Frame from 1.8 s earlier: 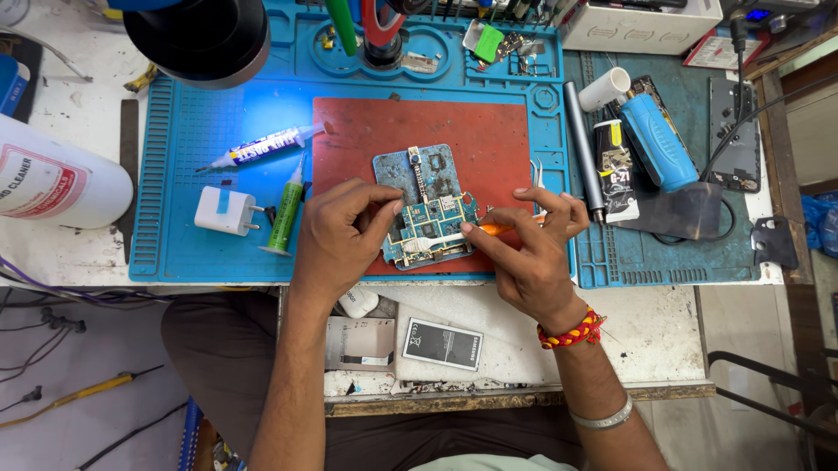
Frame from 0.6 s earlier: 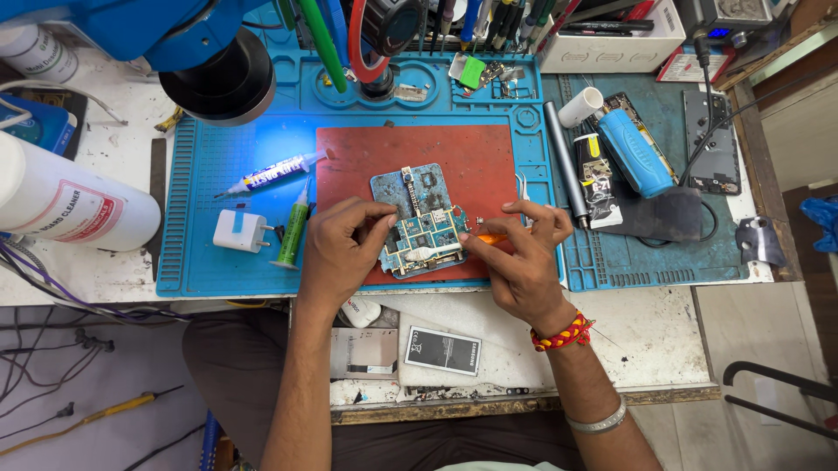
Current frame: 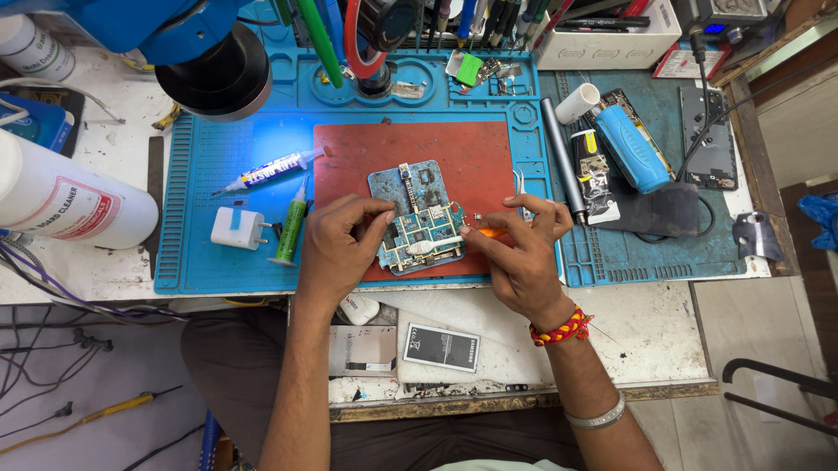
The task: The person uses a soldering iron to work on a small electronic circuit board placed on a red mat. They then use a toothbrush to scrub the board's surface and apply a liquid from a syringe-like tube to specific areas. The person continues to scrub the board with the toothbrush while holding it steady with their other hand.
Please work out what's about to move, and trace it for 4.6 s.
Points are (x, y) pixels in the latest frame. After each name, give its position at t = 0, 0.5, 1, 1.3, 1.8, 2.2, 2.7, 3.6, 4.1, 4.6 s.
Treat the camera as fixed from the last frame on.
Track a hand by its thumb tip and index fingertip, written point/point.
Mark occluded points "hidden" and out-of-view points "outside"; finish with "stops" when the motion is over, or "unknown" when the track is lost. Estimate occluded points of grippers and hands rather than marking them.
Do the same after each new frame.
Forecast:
orange and white toothbrush: (479, 234) (480, 237) (476, 237) (474, 240) (474, 245) (473, 244) (473, 246) (477, 249) (473, 247) (470, 248)
left hand: (391, 216)/(389, 208) (392, 215)/(390, 207) (393, 215)/(391, 207) (392, 216)/(390, 208) (391, 227)/(388, 219) (397, 226)/(391, 219) (398, 227)/(393, 222) (397, 230)/(388, 231) stops
right hand: (490, 244)/(459, 231) (491, 243)/(461, 234) (487, 247)/(459, 236) (480, 245)/(457, 239) (483, 250)/(454, 240) (485, 248)/(452, 238) (482, 250)/(451, 244) stops

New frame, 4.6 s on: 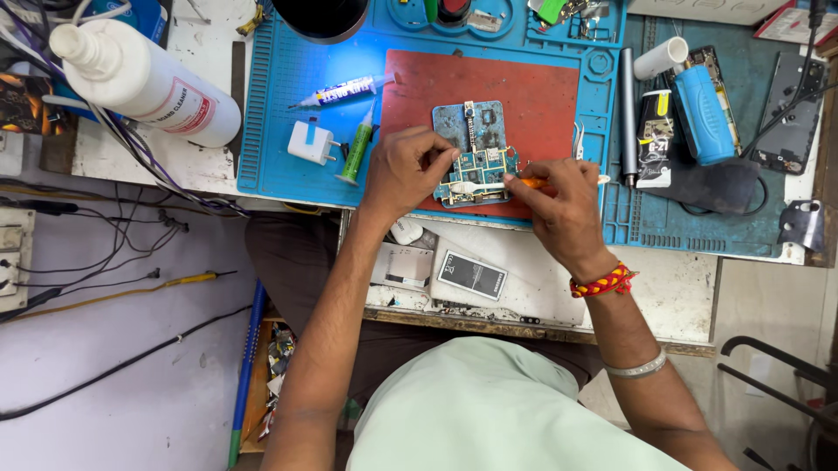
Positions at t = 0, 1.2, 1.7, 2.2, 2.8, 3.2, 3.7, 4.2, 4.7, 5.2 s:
left hand: (456, 151)/(448, 151) (462, 212)/(444, 145) (466, 205)/(444, 148) (465, 203)/(445, 149) (466, 205)/(443, 150) (460, 186)/(443, 151) (460, 188)/(441, 148) (461, 201)/(442, 147) stops
right hand: (534, 192)/(504, 180) (541, 190)/(511, 172) (539, 196)/(505, 177) (541, 193)/(507, 174) (540, 194)/(508, 174) (533, 196)/(499, 175) (513, 203)/(479, 178) stops

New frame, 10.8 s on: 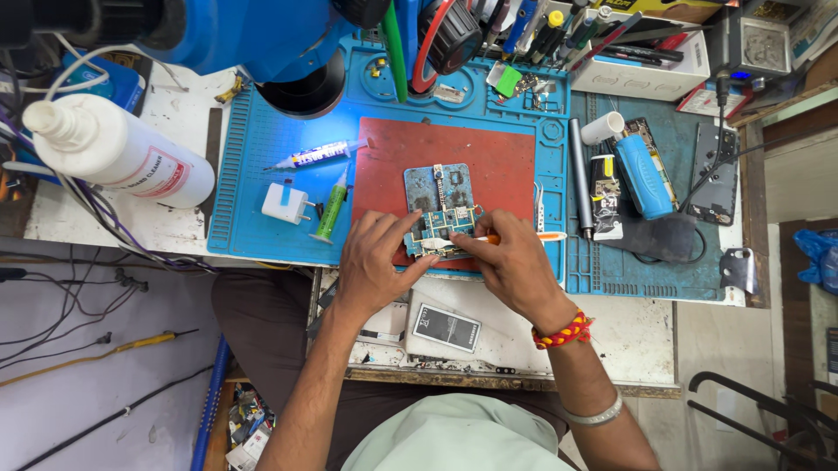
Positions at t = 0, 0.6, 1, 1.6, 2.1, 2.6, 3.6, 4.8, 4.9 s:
green-labelled syringe: (331, 209) (331, 209) (331, 209) (331, 209) (331, 209) (331, 209) (331, 209) (383, 222) (376, 215)
left hand: (436, 259)/(415, 215) (434, 259)/(414, 215) (434, 259)/(414, 214) (434, 258)/(414, 214) (434, 258)/(413, 213) (432, 258)/(412, 214) (341, 230)/(319, 211) (386, 231)/(358, 209) (364, 228)/(329, 202)
right hand: (482, 254)/(454, 237) (481, 252)/(454, 235) (481, 253)/(454, 234) (486, 253)/(459, 234) (478, 252)/(455, 235) (483, 252)/(458, 234) (492, 253)/(464, 235) (488, 237)/(473, 213) (488, 236)/(474, 212)

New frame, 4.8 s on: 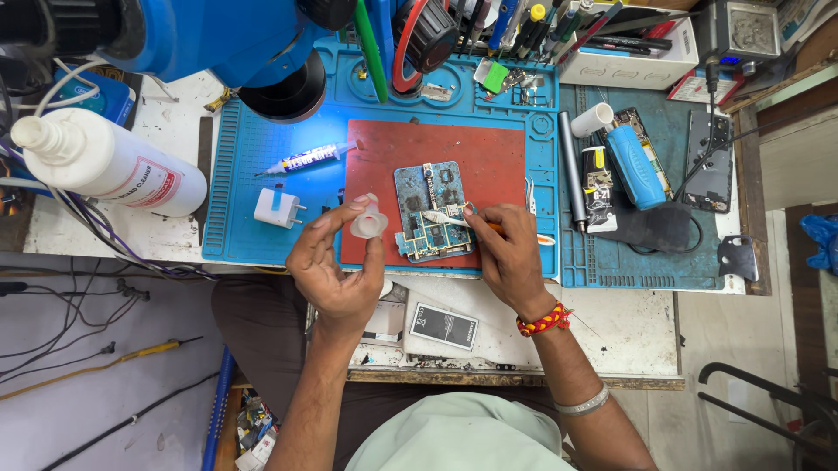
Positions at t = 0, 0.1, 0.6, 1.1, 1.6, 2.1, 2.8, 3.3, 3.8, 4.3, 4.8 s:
green-labelled syringe: (369, 221) (362, 214) (360, 212) (350, 205) (341, 202) (353, 208) stops
flux paste syringe: (309, 158) (309, 158) (309, 158) (309, 158) (309, 158) (337, 164) (379, 186) (369, 182) stops
left hand: (377, 231)/(347, 209) (356, 228)/(319, 203) (341, 225)/(320, 204) (347, 216)/(321, 196) (331, 206)/(311, 189) (327, 173)/(318, 140) (365, 192)/(349, 151) (358, 193)/(339, 149) (362, 193)/(333, 149) (349, 190)/(338, 155) (311, 183)/(310, 166)
right hand: (482, 234)/(465, 210) (481, 233)/(466, 209) (481, 234)/(465, 212) (475, 241)/(450, 231) (474, 240)/(451, 231) (475, 241)/(452, 231) (478, 240)/(453, 230) (480, 238)/(455, 233) (479, 239)/(454, 236) stops

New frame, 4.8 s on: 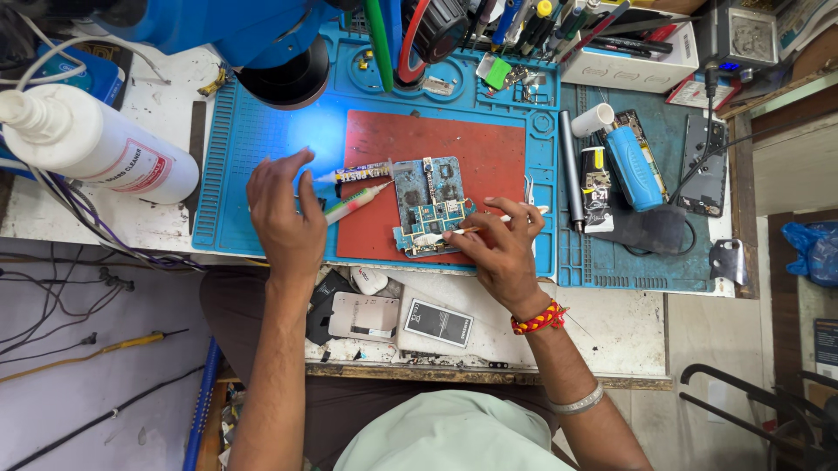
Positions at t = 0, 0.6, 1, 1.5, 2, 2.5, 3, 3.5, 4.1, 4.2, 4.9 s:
left hand: (307, 173)/(308, 156) (290, 190)/(288, 174) (289, 188)/(291, 177) (292, 187)/(294, 179) (294, 187)/(296, 181) (294, 187)/(297, 182) (294, 188)/(297, 182) (295, 187)/(297, 182) (295, 189)/(299, 182) (295, 189)/(298, 182) (436, 254)/(420, 210)

